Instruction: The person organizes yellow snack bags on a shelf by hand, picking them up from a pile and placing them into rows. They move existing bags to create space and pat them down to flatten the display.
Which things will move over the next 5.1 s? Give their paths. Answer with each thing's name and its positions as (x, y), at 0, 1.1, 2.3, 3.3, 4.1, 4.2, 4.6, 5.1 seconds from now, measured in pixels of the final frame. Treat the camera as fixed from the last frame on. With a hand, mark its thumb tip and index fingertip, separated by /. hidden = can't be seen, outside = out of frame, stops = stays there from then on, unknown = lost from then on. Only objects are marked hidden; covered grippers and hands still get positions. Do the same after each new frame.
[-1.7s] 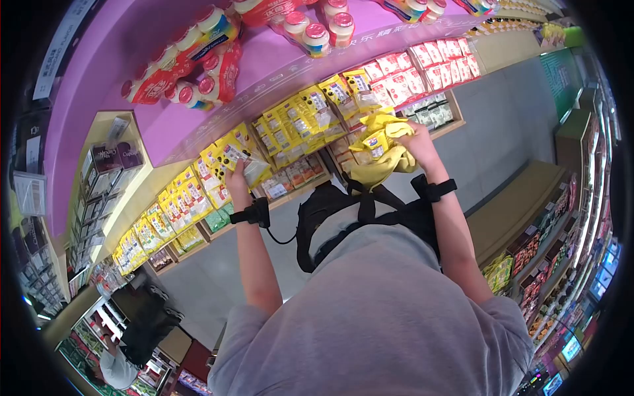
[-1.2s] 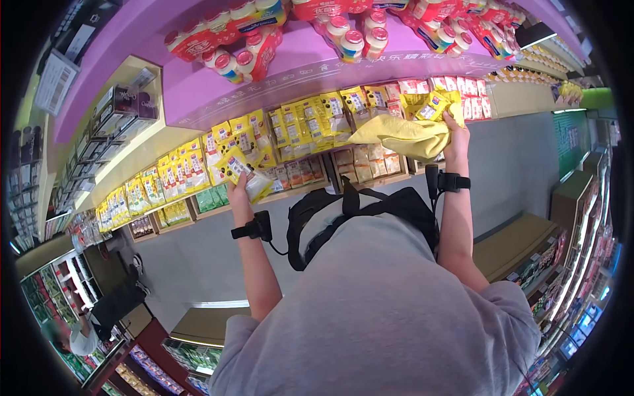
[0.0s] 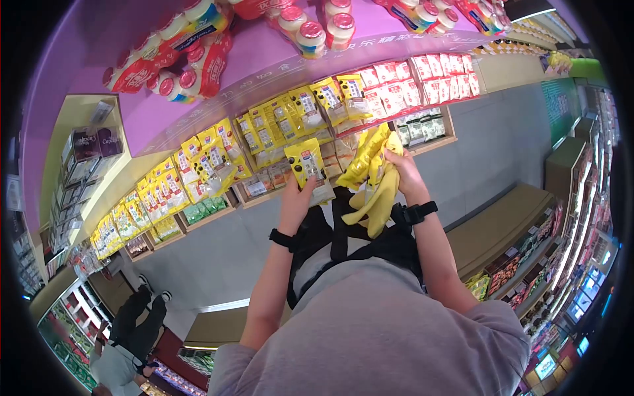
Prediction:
yellow cloth: (380, 198) (408, 180) hidden hidden hidden hidden (404, 183) (384, 128)
bunch of yellow snack bags: (367, 156) (389, 163) (410, 184) (404, 201) (392, 182) (393, 181) (411, 137) (370, 90)
yellow snack bag: (309, 168) (363, 123) (396, 150) (398, 164) (376, 148) (376, 147) (400, 118) hidden
small stack of yellow snack bags: hidden hidden (258, 124) (258, 123) (205, 183) (205, 183) (200, 181) (202, 151)
left hand: (313, 178)/(309, 174) (363, 149)/(356, 131) (274, 131)/(253, 129) (269, 132)/(241, 127) (209, 191)/(193, 185) (211, 193)/(193, 187) (214, 188)/(192, 186) (215, 157)/(192, 161)
right hand: (385, 149)/(380, 143) (406, 151)/(397, 131) (423, 171)/(418, 154) (420, 186)/(416, 180) (405, 163)/(397, 152) (404, 162)/(396, 151) (428, 133)/(424, 122) (383, 82)/(379, 79)

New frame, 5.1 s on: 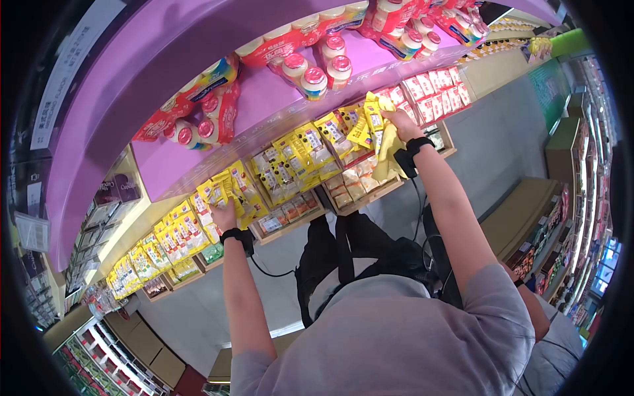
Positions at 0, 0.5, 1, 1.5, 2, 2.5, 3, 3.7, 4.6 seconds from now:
yellow cloth: (387, 153) (372, 145) (407, 142) (406, 114) stops
small stack of yellow snack bags: (218, 193) (229, 187) (226, 196) stops
handful of yellow snack bags: hidden hidden (296, 150) (296, 150) (297, 144) (279, 164) (194, 218) (201, 212) (204, 210)
left hand: (232, 198)/(210, 203) (252, 198)/(232, 191) (307, 179)/(290, 171) (322, 154)/(284, 155) (311, 153)/(279, 153) (292, 179)/(276, 168) (208, 228)/(198, 221) (208, 219)/(193, 220) (293, 180)/(279, 171)
right hand: (380, 111)/(377, 109) (383, 104)/(384, 101) (441, 106)/(435, 110) (417, 93)/(429, 96) (357, 191)/(358, 178) (325, 178)/(326, 165) (295, 181)/(317, 150) (312, 167)/(317, 145) (371, 124)/(393, 107)

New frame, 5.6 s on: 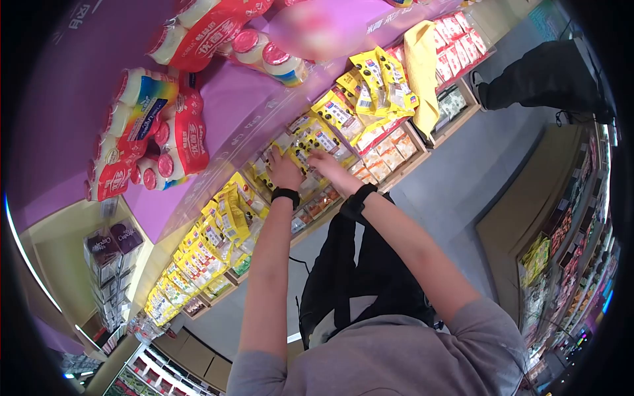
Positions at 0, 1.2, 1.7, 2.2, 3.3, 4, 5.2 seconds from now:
yellow snack bag: (319, 144) (356, 148) (393, 139) (367, 158) (313, 155) (314, 145) (314, 145)
yellow snack bag: hidden (326, 184) (361, 182) (348, 209) (298, 165) stops
left hand: (293, 165)/(287, 156) (293, 180)/(284, 164) (310, 190)/(290, 163) (340, 209)/(337, 204) (312, 173)/(285, 166) (315, 176)/(295, 159) (294, 185)/(271, 164)
right hand: (308, 161)/(310, 154) (340, 171)/(339, 162) (378, 166)/(376, 152) (360, 188)/(346, 171) (321, 163)/(317, 144) (320, 172)/(314, 149) (300, 179)/(307, 142)

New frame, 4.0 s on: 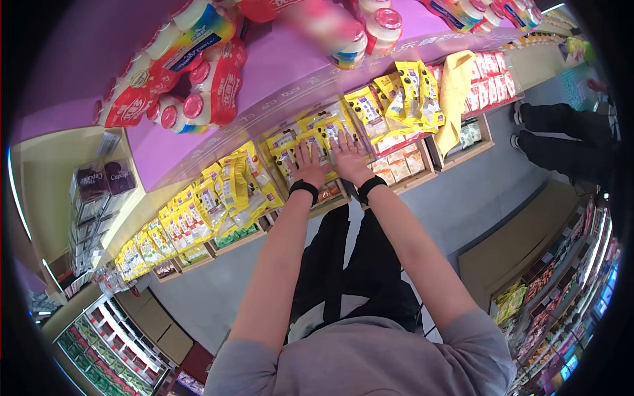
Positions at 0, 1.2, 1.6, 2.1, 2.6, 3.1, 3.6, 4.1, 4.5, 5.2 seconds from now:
fanned bunch of yellow snack bags: hidden hidden (305, 152) (302, 155) (321, 179) (350, 214) (361, 204) (360, 202) (355, 197) (369, 206)
yellow snack bag: hidden hidden hidden hidden hidden hidden (282, 141) (299, 147) (322, 155) (343, 168)
left hand: (328, 165)/(312, 143) (304, 169)/(286, 142) (287, 155)/(284, 146) (296, 150)/(283, 141) (298, 169)/(293, 161) (334, 179)/(332, 175) (308, 139)/(304, 122) (303, 136)/(301, 133) (327, 196)/(320, 198) (348, 204)/(353, 195)
right hand: (334, 162)/(334, 139) (313, 164)/(329, 129) (314, 165)/(330, 133) (306, 157)/(318, 138) (320, 184)/(314, 163) (357, 206)/(341, 202) (371, 195)/(358, 192) (368, 198)/(358, 191) (362, 194)/(350, 185) (379, 197)/(365, 194)

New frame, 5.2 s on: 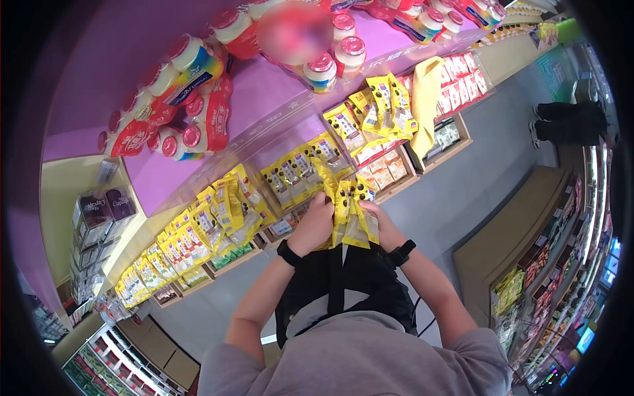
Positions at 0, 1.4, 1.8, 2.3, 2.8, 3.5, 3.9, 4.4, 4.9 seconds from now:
fanned bunch of yellow snack bags: (354, 213) (396, 213) (398, 218) (394, 214) (393, 218) (388, 214) (386, 213) (387, 213) (357, 206)
yellow snack bag: (327, 181) (392, 171) (397, 176) (388, 173) (388, 179) (382, 172) (376, 172) (377, 173) (331, 172)
left hand: (334, 213)/(338, 204) (322, 175)/(278, 163) (316, 173)/(273, 163) (325, 176)/(340, 160) (319, 170)/(333, 168) (312, 183)/(306, 163) (312, 195)/(308, 194) (306, 188)/(308, 178) (307, 187)/(304, 189)
right hand: (361, 203)/(349, 202) (411, 208)/(401, 201) (415, 213)/(404, 205) (409, 210)/(398, 201) (408, 215)/(398, 206) (405, 209)/(394, 199) (400, 208)/(390, 199) (401, 209)/(391, 200) (364, 199)/(356, 187)

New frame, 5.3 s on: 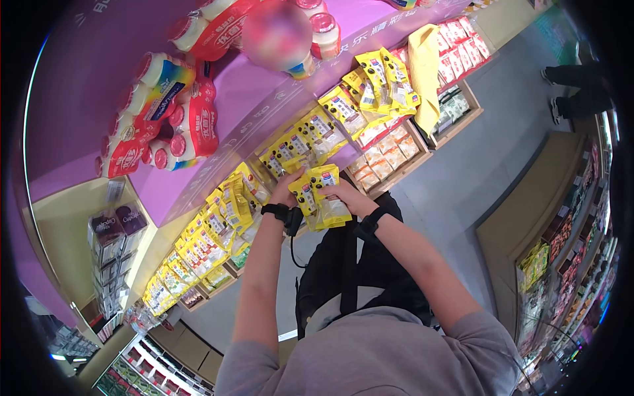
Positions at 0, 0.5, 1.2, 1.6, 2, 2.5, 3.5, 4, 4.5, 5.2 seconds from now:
fanned bunch of yellow snack bags: (321, 197) (329, 215) (320, 213) stops
yellow snack bag: (300, 170) (294, 178) (286, 176) (303, 168) (305, 169) (317, 171) (325, 151) (319, 156) (301, 171) (314, 173)
left hand: (301, 167)/(307, 166) (284, 166)/(291, 165) (278, 164)/(280, 163) (296, 179)/(295, 163) (306, 174)/(295, 169) (309, 174)/(308, 171) (329, 158)/(331, 152) (312, 175)/(306, 165) (292, 183)/(288, 176) (302, 182)/(292, 181)
right hand: (320, 191)/(315, 183) (329, 207)/(321, 198) (316, 214)/(305, 200) (320, 218)/(305, 193) stops

